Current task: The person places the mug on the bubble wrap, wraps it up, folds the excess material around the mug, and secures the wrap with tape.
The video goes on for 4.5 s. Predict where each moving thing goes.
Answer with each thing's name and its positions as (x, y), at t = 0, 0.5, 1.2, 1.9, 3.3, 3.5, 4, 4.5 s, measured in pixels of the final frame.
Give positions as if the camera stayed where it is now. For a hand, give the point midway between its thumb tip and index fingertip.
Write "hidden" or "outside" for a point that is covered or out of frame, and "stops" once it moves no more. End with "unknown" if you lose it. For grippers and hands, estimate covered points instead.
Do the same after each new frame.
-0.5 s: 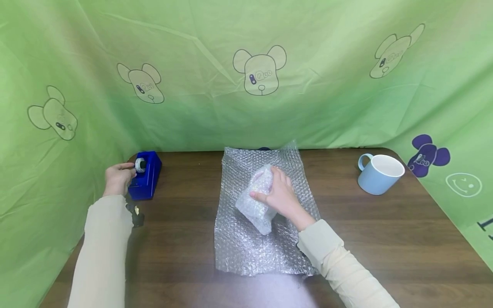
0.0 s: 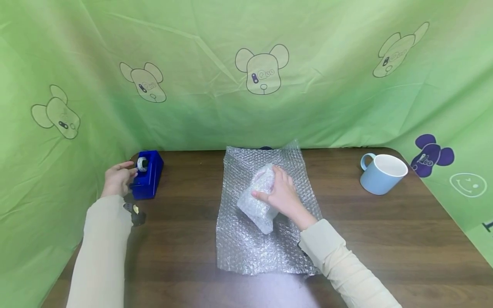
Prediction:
left hand: (139, 167) (139, 164) (137, 165) (132, 168) (141, 178) (143, 179) (147, 181) (147, 181)

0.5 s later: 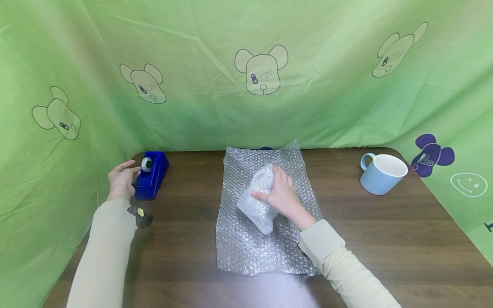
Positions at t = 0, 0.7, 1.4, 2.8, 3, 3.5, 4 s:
left hand: (140, 165) (137, 165) (132, 169) (141, 179) (144, 179) (147, 181) (147, 182)

